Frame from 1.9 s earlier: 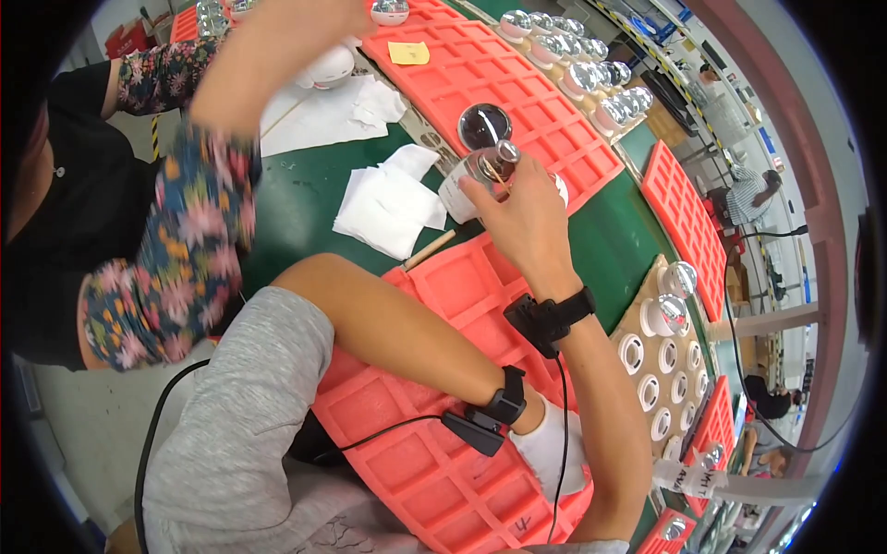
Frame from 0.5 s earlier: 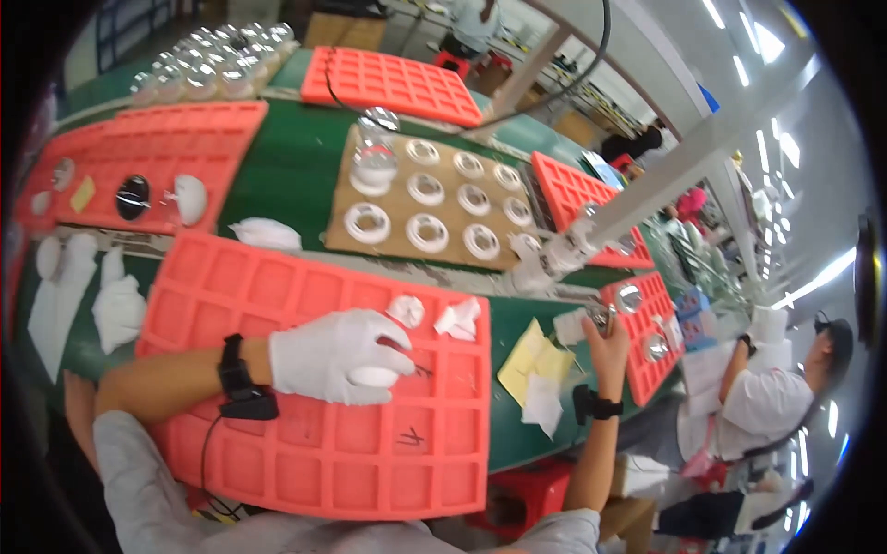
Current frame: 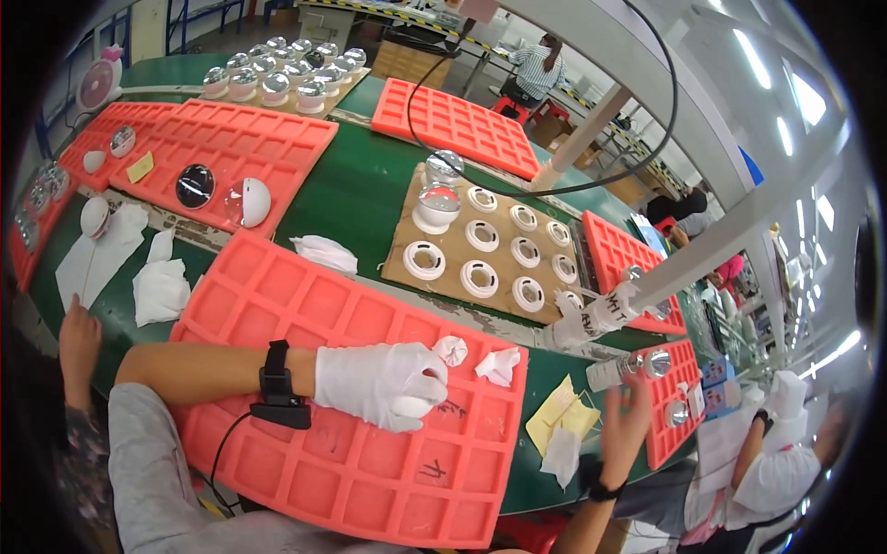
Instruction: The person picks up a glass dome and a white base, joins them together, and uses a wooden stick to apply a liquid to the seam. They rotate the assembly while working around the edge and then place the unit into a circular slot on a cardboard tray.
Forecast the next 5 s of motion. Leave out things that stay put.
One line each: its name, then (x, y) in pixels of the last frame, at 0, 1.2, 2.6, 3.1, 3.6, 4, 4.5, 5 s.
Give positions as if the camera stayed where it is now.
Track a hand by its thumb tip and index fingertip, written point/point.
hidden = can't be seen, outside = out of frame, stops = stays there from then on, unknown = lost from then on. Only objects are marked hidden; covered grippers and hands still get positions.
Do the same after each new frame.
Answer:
clear glass globe with white base: (412, 395) (402, 369) (401, 371) (414, 365) (408, 360) (408, 369) (391, 369) (397, 375)
left hand: (414, 424)/(421, 405) (416, 378)/(405, 356) (407, 327)/(395, 351) (401, 342)/(402, 346) (383, 356)/(399, 339) (371, 366)/(397, 361) (358, 369)/(387, 366) (358, 369)/(375, 361)
right hand: (614, 389)/(626, 375) (388, 405)/(389, 335) (386, 401)/(388, 336) (391, 399)/(415, 336) (383, 390)/(421, 331) (380, 402)/(417, 341) (368, 398)/(408, 342) (373, 406)/(406, 347)

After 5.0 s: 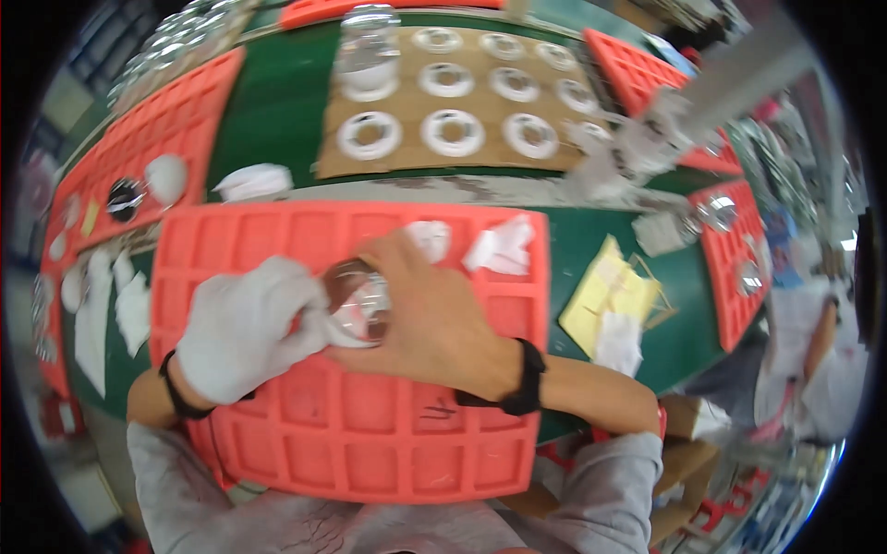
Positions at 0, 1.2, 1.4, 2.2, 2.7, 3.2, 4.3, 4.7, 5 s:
clear glass globe with white base: (355, 305) (368, 310) (367, 308) (371, 316) (372, 314) (373, 311) (370, 307) (375, 310) (387, 320)
thin wooden stick: hidden (386, 254) (387, 251) (386, 260) (388, 264) (390, 260) (391, 253) (398, 263) (417, 280)
left hand: (305, 312)/(308, 301) (318, 302)/(325, 294) (321, 298)/(326, 290) (322, 348)/(341, 329) (334, 322)/(323, 311) (326, 306)/(326, 294) (326, 280)/(330, 286) (332, 323)/(343, 295) (337, 341)/(345, 328)
right hand: (340, 351)/(358, 262) (358, 361)/(373, 261) (358, 361)/(375, 258) (358, 363)/(379, 267) (355, 360)/(380, 267) (357, 361)/(384, 256) (357, 356)/(383, 257) (360, 357)/(383, 262) (376, 366)/(398, 271)

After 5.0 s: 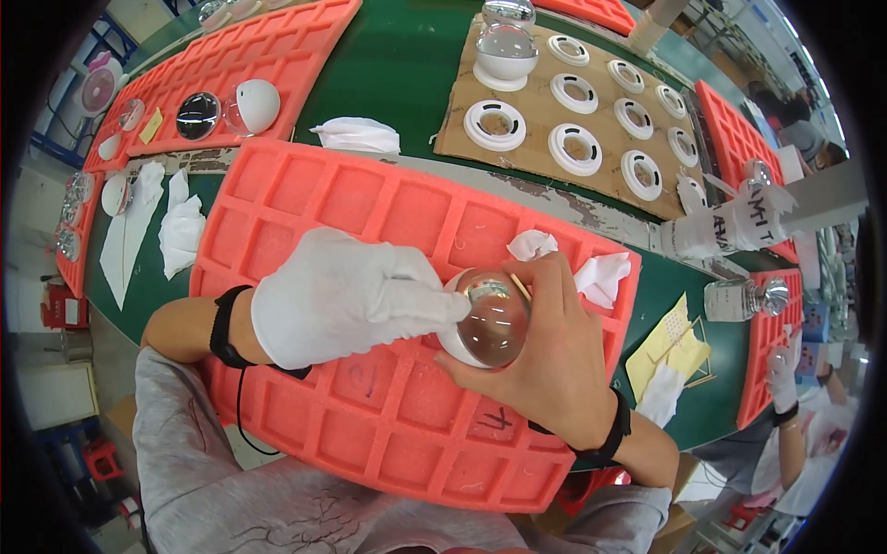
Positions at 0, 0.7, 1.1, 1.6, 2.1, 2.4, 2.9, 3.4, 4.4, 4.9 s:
clear glass globe with white base: (484, 320) (480, 322) (476, 324) (478, 318) (477, 317) (477, 317) (450, 329) (449, 321) (443, 327) (453, 325)
thin wooden stick: (521, 287) (515, 293) (509, 297) (515, 281) (513, 270) (508, 264) (451, 281) (454, 275) (445, 283) (469, 280)
left hand: (428, 329)/(439, 316) (421, 327)/(409, 322) (418, 332)/(402, 321) (416, 327)/(407, 313) (411, 307)/(403, 302) (413, 299)/(397, 297) (408, 357)/(382, 328) (389, 324)/(364, 320) (382, 334)/(377, 316) (395, 327)/(379, 318)
right hand: (451, 360)/(506, 273) (450, 353)/(504, 276) (454, 350)/(498, 279) (450, 347)/(501, 271) (450, 351)/(503, 266) (448, 355)/(499, 265) (436, 358)/(468, 281) (435, 355)/(465, 273) (435, 354)/(470, 286) (439, 354)/(472, 268)

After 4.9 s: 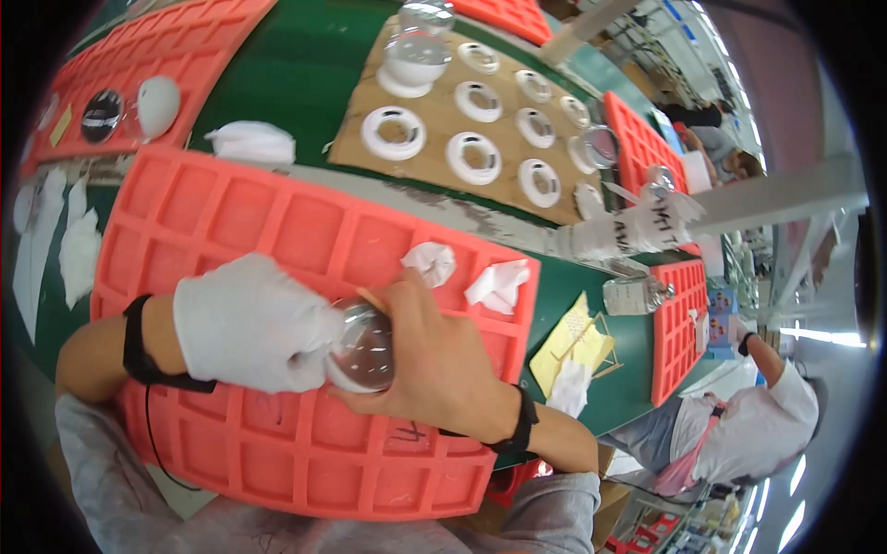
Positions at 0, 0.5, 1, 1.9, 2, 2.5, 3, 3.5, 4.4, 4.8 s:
clear glass globe with white base: (359, 346) (377, 342) (378, 345) (366, 357) (366, 354) (376, 350) (375, 344) (374, 349) (371, 354) (384, 357)
thin wooden stick: (371, 298) (414, 287) (411, 288) (388, 315) (389, 312) (400, 299) (407, 296) (407, 289) (389, 303) (416, 303)
left hand: (300, 353)/(282, 346) (313, 327)/(306, 320) (316, 335)/(300, 329) (302, 367)/(277, 348) (299, 359)/(279, 350) (300, 349)/(288, 337) (316, 322)/(299, 313) (317, 336)/(288, 327) (311, 360)/(287, 343) (319, 363)/(296, 347)
right hand: (348, 375)/(375, 285) (360, 385)/(398, 280) (361, 390)/(399, 287) (354, 393)/(378, 304) (354, 390)/(379, 301) (358, 389)/(387, 293) (358, 385)/(392, 286) (366, 394)/(393, 287) (360, 388)/(379, 295) (372, 389)/(393, 297)

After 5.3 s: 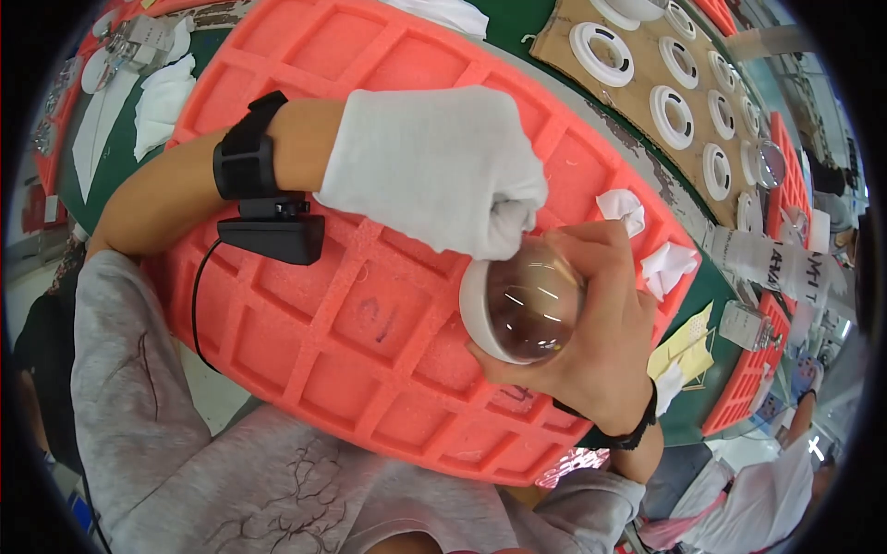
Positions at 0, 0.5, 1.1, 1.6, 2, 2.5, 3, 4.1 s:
clear glass globe with white base: (521, 302) (530, 302) (538, 290) (538, 290) (530, 272) (512, 256) (512, 264) (535, 306)
thin wooden stick: (559, 255) (589, 239) (564, 155) (609, 153) (615, 160) (625, 144) hidden (668, 226)
left hand: (481, 214)/(461, 204) (547, 226)/(509, 228) (460, 178)/(453, 156) (477, 157)/(464, 142) (441, 288)/(513, 190) (404, 254)/(495, 174) (424, 250)/(500, 185) (528, 309)/(557, 288)
right hand: (490, 343)/(556, 240) (509, 352)/(556, 225) (522, 205)/(540, 192) (573, 172)/(563, 196) (583, 152)/(558, 191) (590, 167)/(576, 178) (594, 159)/(583, 137) (629, 192)/(599, 186)

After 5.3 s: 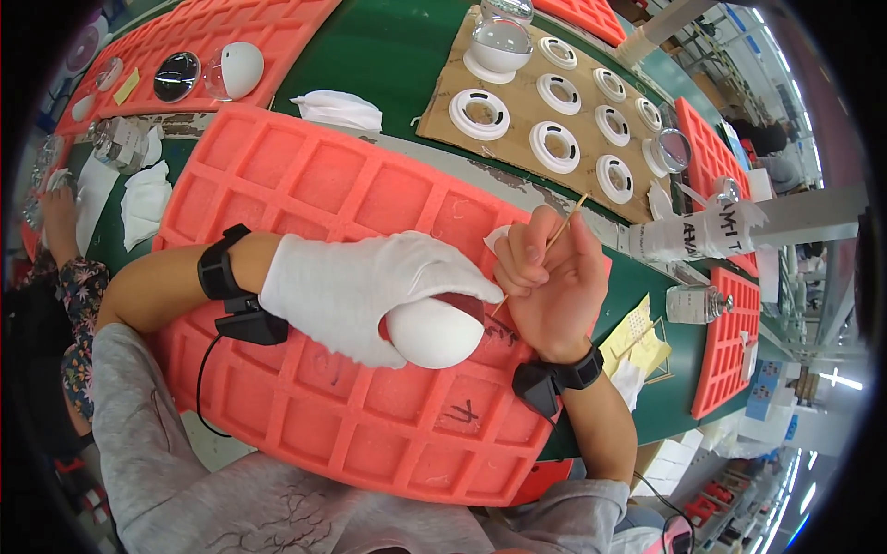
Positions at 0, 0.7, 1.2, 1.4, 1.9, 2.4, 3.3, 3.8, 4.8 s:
clear glass globe with white base: (435, 324) (427, 317) (433, 301) (439, 300) (421, 294) (417, 290) (475, 293) (466, 285) (432, 294)
thin wooden stick: (557, 233) (564, 227) hidden hidden hidden hidden hidden hidden (534, 176)
dark glass globe with white base: (667, 152) (667, 152) (669, 117) (670, 124) (663, 120) (602, 108) (606, 256) stops
left hand: (413, 398)/(496, 307) (410, 375)/(478, 296) (404, 366)/(473, 283) (411, 361)/(477, 280) (395, 352)/(463, 273) (385, 352)/(458, 270) (450, 344)/(508, 264) (438, 350)/(506, 265) (426, 347)/(476, 274)
right hand: (580, 208)/(542, 261) (581, 198)/(546, 239) (640, 112)/(667, 104) (656, 131)/(689, 129) (638, 127)/(676, 138) (595, 102)/(627, 84) (579, 269)/(629, 219) (582, 262)/(633, 225) (553, 167)/(530, 219)

